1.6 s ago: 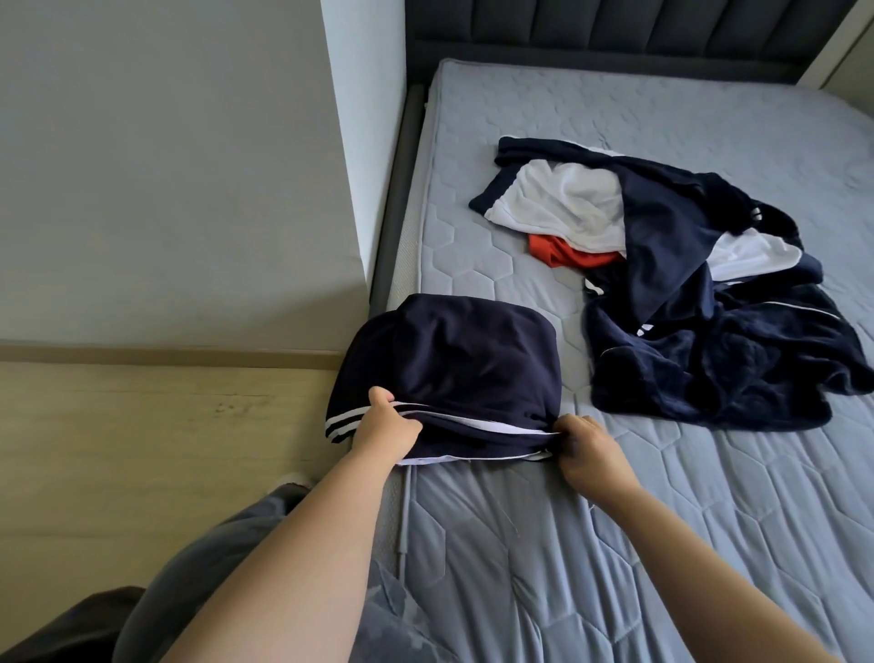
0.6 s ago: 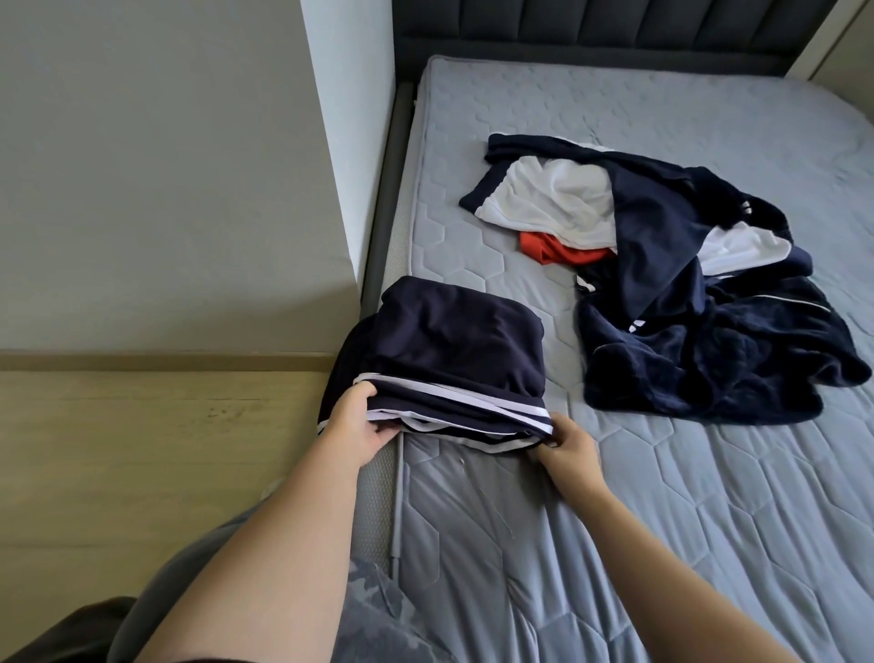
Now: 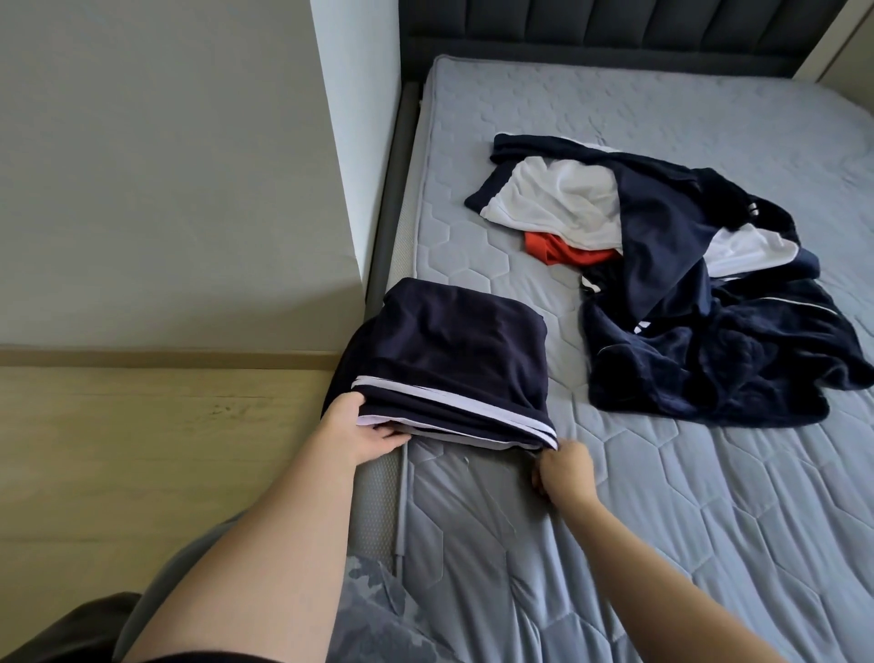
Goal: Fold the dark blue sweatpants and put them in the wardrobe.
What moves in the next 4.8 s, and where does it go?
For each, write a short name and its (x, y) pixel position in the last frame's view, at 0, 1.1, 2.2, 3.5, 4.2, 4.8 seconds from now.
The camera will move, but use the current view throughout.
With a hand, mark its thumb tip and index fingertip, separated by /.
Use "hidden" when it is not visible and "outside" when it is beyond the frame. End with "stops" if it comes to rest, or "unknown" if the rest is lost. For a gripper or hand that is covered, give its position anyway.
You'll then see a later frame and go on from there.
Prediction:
dark blue sweatpants with white stripes: (451, 364) (446, 374) (552, 341) (511, 322) (537, 343) (516, 343)
left hand: (373, 399)/(390, 395) (353, 425)/(362, 432) (557, 417)/(553, 376) (452, 341)/(490, 362) (432, 399)/(409, 400) (442, 403)/(445, 403)
right hand: (548, 463)/(536, 470) (494, 465)/(502, 470) (590, 281)/(608, 282) (553, 277)/(540, 278) (577, 300)/(595, 300) (539, 301)/(548, 292)

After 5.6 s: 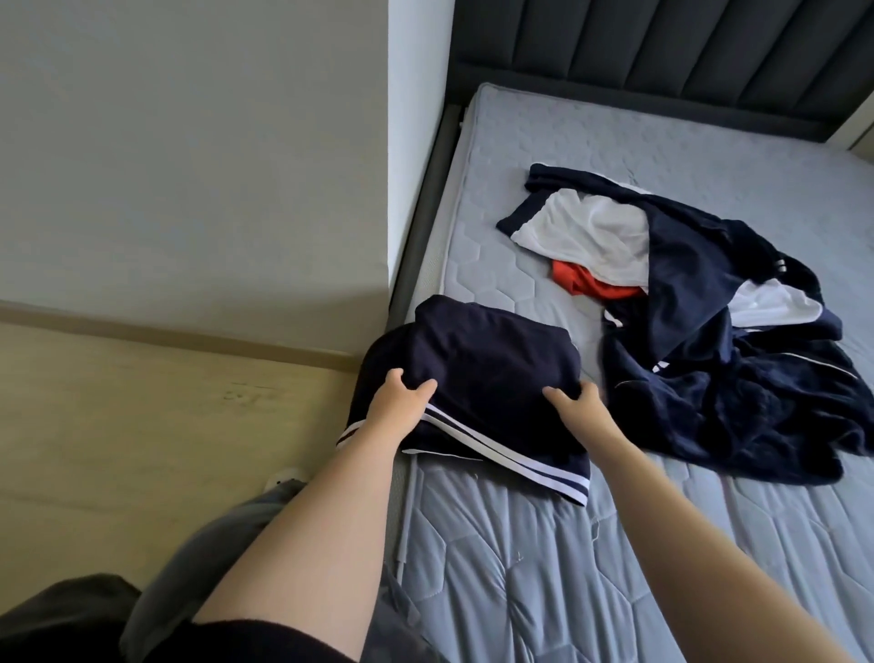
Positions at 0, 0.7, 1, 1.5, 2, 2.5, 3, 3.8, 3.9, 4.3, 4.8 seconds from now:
dark blue sweatpants with white stripes: (478, 387) (492, 388) (490, 392) (495, 389) (484, 386) (477, 383) (471, 395) (482, 395) (483, 394) (503, 379) (496, 389)
left hand: (432, 380)/(401, 368) (469, 399)/(481, 374) (467, 370)/(445, 341) (474, 369)/(474, 347) (459, 406)/(485, 388) (447, 419)/(446, 417) (434, 429)/(441, 432) (422, 421)/(425, 401) (452, 399)/(456, 375) (505, 383)/(502, 374) (442, 347)/(468, 367)
right hand: (543, 386)/(570, 382) (569, 384)/(549, 404) (562, 386)/(547, 405) (557, 389)/(549, 402) (548, 390)/(578, 389) (495, 395)/(485, 384) (460, 366)/(449, 367) (564, 372)/(588, 373) (565, 377)/(580, 398) (557, 362)/(559, 363) (507, 339)/(517, 330)

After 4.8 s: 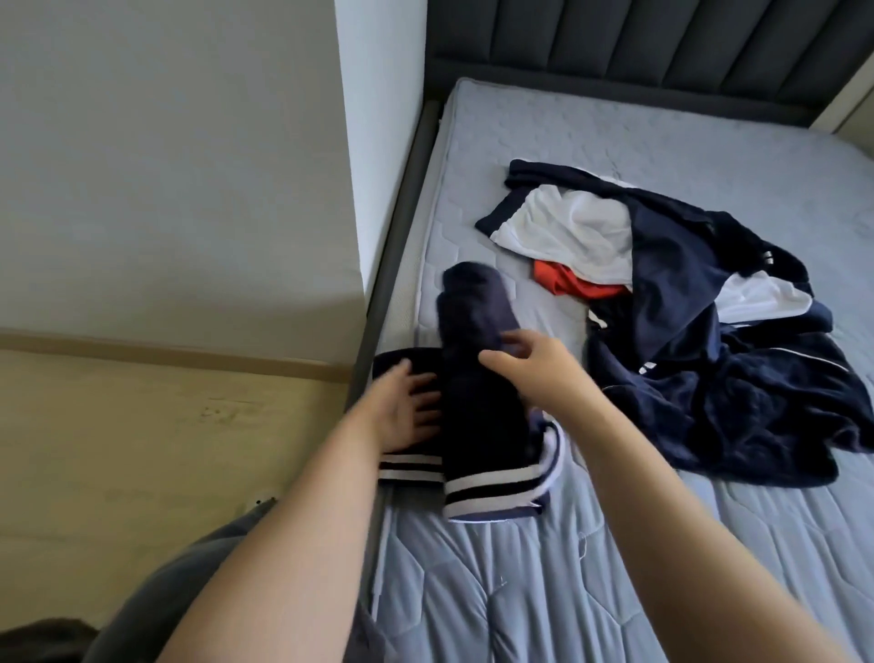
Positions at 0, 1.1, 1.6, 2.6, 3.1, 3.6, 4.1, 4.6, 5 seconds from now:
dark blue sweatpants with white stripes: (471, 403) (440, 402) (437, 408) (434, 407) (454, 240) (409, 414) stops
left hand: (415, 359)/(443, 379) (444, 399)/(446, 384) (431, 405)/(427, 388) (458, 477)/(439, 393) (375, 332)/(419, 330) (368, 417)/(359, 416) (372, 389)/(361, 393) (369, 368)/(357, 367) (353, 378)/(338, 408)
right hand: (479, 351)/(491, 339) (529, 427)/(531, 425) (553, 481)/(555, 483) (469, 403)/(471, 411) (471, 265)/(468, 253) (434, 426)/(453, 394) (454, 420)/(475, 426) (466, 401)/(481, 416) (428, 397)/(467, 356)

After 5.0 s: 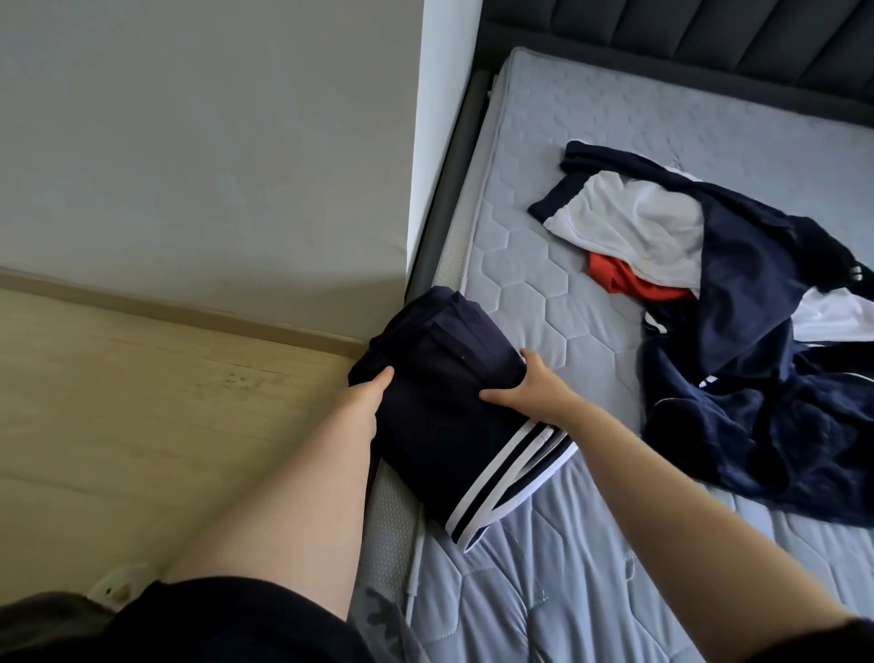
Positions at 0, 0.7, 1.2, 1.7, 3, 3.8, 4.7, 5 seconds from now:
dark blue sweatpants with white stripes: (453, 410) (533, 308) (488, 448) (478, 452) (498, 445) (464, 413) outside outside
left hand: (395, 363)/(374, 392) (428, 345)/(436, 342) (415, 392)/(390, 362) (389, 402)/(389, 394) (502, 433)/(505, 391) (432, 345)/(492, 258) outside outside
right hand: (476, 392)/(515, 351) (537, 295)/(553, 274) (528, 440)/(552, 427) (459, 369)/(464, 355) (522, 440)/(523, 436) (484, 369)/(494, 359) outside outside

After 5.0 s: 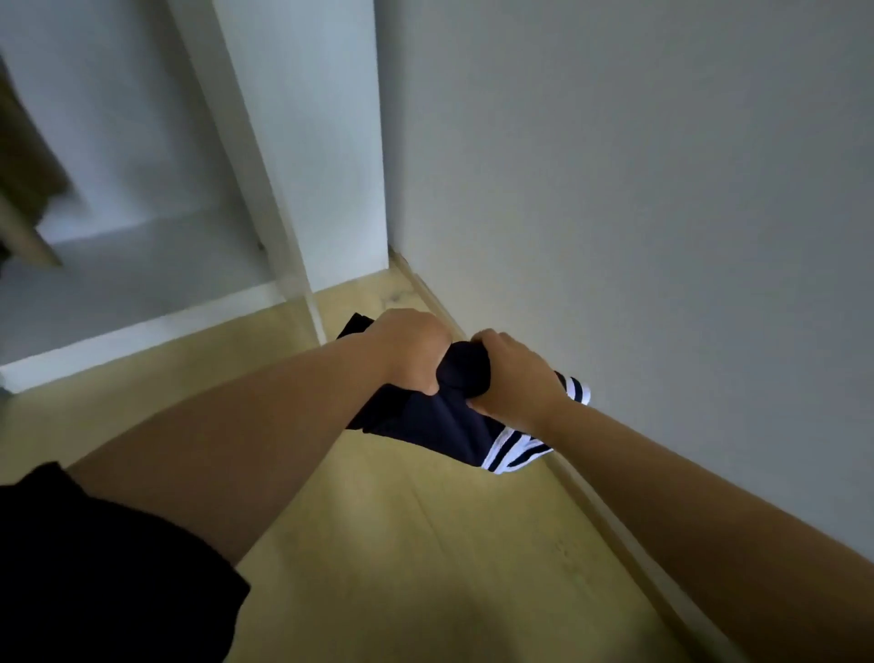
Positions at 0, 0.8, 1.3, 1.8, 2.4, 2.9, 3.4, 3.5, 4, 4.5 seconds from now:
dark blue sweatpants with white stripes: (453, 399) outside outside outside outside outside outside outside stops
left hand: (423, 380)/(420, 371) outside unknown
right hand: (469, 393)/(474, 354) outside outside outside outside outside outside outside outside outside

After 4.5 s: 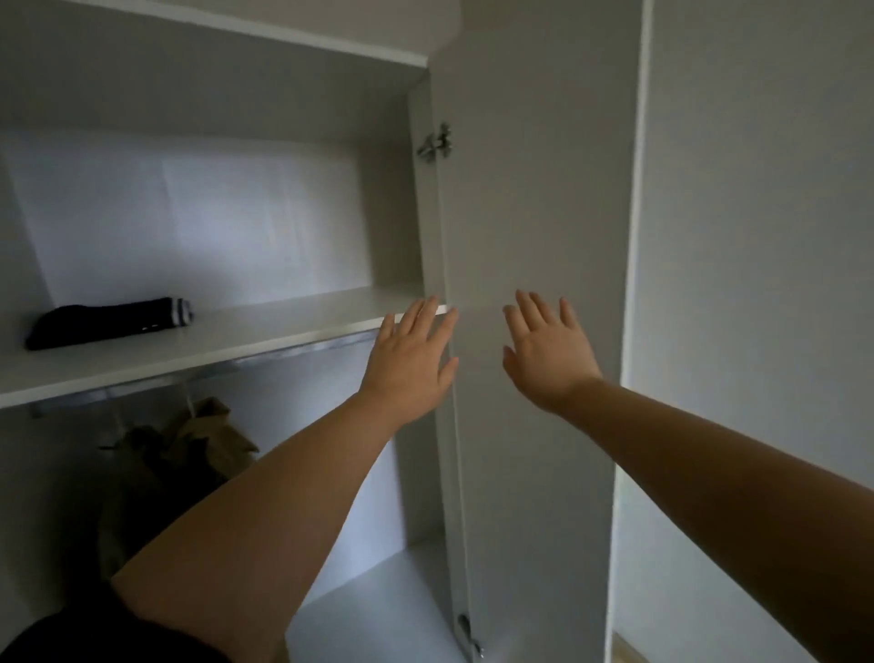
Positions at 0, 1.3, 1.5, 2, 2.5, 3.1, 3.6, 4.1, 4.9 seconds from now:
left hand: (454, 351)/(452, 302) outside outside outside unknown
right hand: (501, 341)/(506, 297) outside unknown

